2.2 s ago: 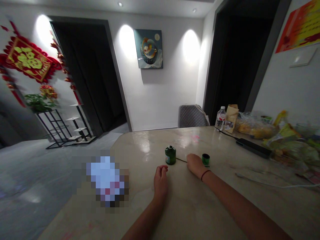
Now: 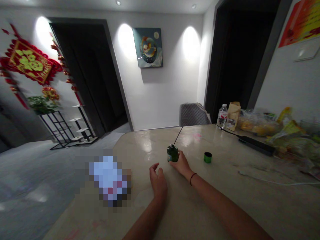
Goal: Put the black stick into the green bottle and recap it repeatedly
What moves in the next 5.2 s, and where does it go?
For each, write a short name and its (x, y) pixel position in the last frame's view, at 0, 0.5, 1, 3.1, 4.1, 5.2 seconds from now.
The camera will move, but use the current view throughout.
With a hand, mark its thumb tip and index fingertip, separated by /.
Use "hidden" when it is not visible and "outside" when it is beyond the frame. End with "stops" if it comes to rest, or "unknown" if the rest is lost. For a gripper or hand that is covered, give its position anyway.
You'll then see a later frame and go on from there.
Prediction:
dark green glass bottle: (173, 154) (171, 151) (171, 146) stops
left hand: (159, 169)/(158, 164) (160, 169)/(159, 164) (160, 168)/(160, 164) (163, 170)/(166, 168) (163, 170)/(165, 168) (163, 167)/(164, 162)
right hand: (170, 162)/(175, 150) (169, 157)/(173, 151) (168, 153)/(172, 147) (169, 154)/(175, 145) (168, 153)/(172, 147) (178, 161)/(183, 148)

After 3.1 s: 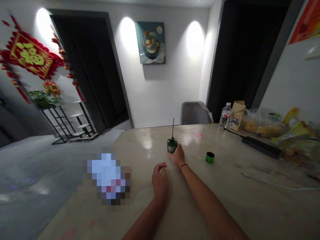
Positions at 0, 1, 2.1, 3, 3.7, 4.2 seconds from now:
left hand: (163, 170)/(166, 167) (163, 169)/(166, 167) (163, 165)/(164, 161) (168, 171)/(169, 155) (170, 169)/(171, 174) (170, 169)/(170, 177)
right hand: (170, 152)/(175, 144) (169, 152)/(173, 145) (178, 160)/(184, 147) (192, 160)/(185, 146) (169, 139)/(167, 136) (169, 137)/(168, 137)

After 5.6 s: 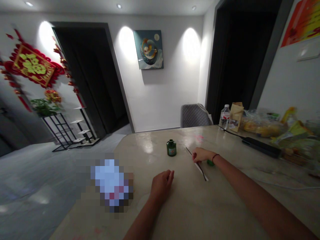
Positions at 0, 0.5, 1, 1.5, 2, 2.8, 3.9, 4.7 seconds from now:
dark green glass bottle: (171, 149) (171, 149) (171, 149) (171, 151) (176, 162) (179, 165) (179, 166) (172, 170)
thin black stick: (197, 162) (197, 163) (202, 169) stops
shiny green cap: (210, 163) (210, 163) (210, 163) (210, 163) (210, 163) (211, 158) (180, 153) (173, 155)
left hand: (173, 172)/(173, 181) (173, 172)/(173, 180) (172, 171)/(173, 180) (171, 171)/(172, 180) (166, 170)/(165, 163) (169, 171)/(169, 159) (177, 175)/(176, 161) (176, 172)/(171, 162)
right hand: (195, 162)/(194, 163) (196, 163)/(194, 162) (174, 152)/(176, 139) (171, 153)/(173, 145) (178, 166)/(178, 155) (212, 162)/(208, 158) (178, 160)/(178, 153) (179, 152)/(170, 153)

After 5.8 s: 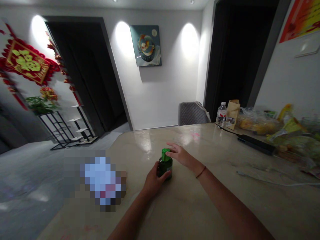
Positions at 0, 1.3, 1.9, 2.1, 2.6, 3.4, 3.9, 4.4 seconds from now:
dark green glass bottle: (165, 169) (172, 160) stops
thin black stick: (189, 168) (189, 168) (187, 160) (181, 156) (180, 147) stops
shiny green cap: (166, 155) (171, 148) stops
short white stick: hidden hidden (195, 173) (186, 168) (182, 166) stops
left hand: (169, 171)/(164, 162) (162, 165)/(160, 160) (161, 165)/(162, 163) (161, 165)/(162, 170) (160, 168)/(154, 177) (167, 178)/(164, 190) (168, 177)/(164, 189) (159, 164)/(159, 180)
right hand: (166, 153)/(165, 144) (168, 153)/(170, 145) (192, 166)/(190, 167) (184, 161)/(183, 161) (193, 159)/(193, 164) (191, 171)/(188, 174) (190, 170)/(188, 174) (189, 158)/(196, 175)

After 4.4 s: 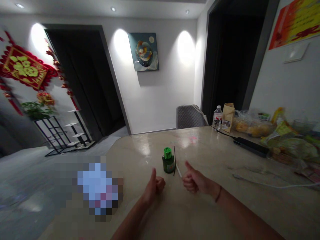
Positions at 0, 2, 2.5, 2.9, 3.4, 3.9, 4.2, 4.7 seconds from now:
dark green glass bottle: (169, 165) (172, 174) (172, 178) (172, 181) (172, 181) (174, 182) stops
shiny green cap: (167, 153) (171, 161) (172, 165) (172, 167) (174, 168) (176, 169) stops
left hand: (155, 170)/(155, 186) (162, 173)/(163, 171) (178, 180)/(169, 169) (183, 184)/(172, 173) (181, 183)/(172, 174) (182, 184)/(173, 174) (181, 183)/(171, 175) (182, 185)/(173, 178)
right hand: (186, 163)/(192, 180) (167, 169)/(171, 162) (166, 170)/(176, 169) (164, 169)/(174, 167) (167, 167)/(175, 166) (172, 168)/(171, 167) (176, 170)/(167, 160) (171, 167)/(176, 160)

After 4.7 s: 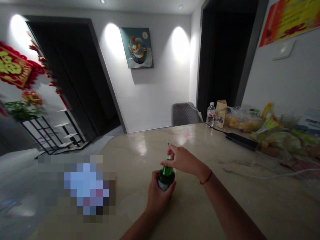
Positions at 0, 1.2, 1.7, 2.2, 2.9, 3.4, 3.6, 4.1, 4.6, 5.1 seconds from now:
dark green glass bottle: (166, 180) (166, 179) (166, 179) (167, 180) (166, 177) (166, 178) (166, 177) (165, 176) (158, 171) (161, 173)
thin black stick: (169, 145) (169, 145) (169, 145) (169, 145) (169, 145) (169, 145) (169, 145) (169, 145) (169, 145) (172, 157)
shiny green cap: (167, 167) (167, 165) (169, 166) (169, 167) (191, 154) (188, 156) (189, 156) (189, 159) stops
left hand: (173, 181)/(164, 174) (173, 180)/(164, 174) (174, 181)/(164, 173) (174, 183)/(165, 172) (174, 181)/(164, 172) (174, 181)/(164, 172) (174, 181)/(164, 172) (173, 180)/(164, 172) (164, 172)/(155, 164) (167, 176)/(159, 165)
right hand: (162, 164)/(168, 157) (163, 170)/(164, 150) (166, 166)/(168, 157) (168, 167)/(167, 159) (194, 159)/(190, 152) (190, 162)/(186, 153) (190, 163)/(187, 154) (186, 167)/(187, 153) (174, 157)/(173, 156) (175, 165)/(172, 166)

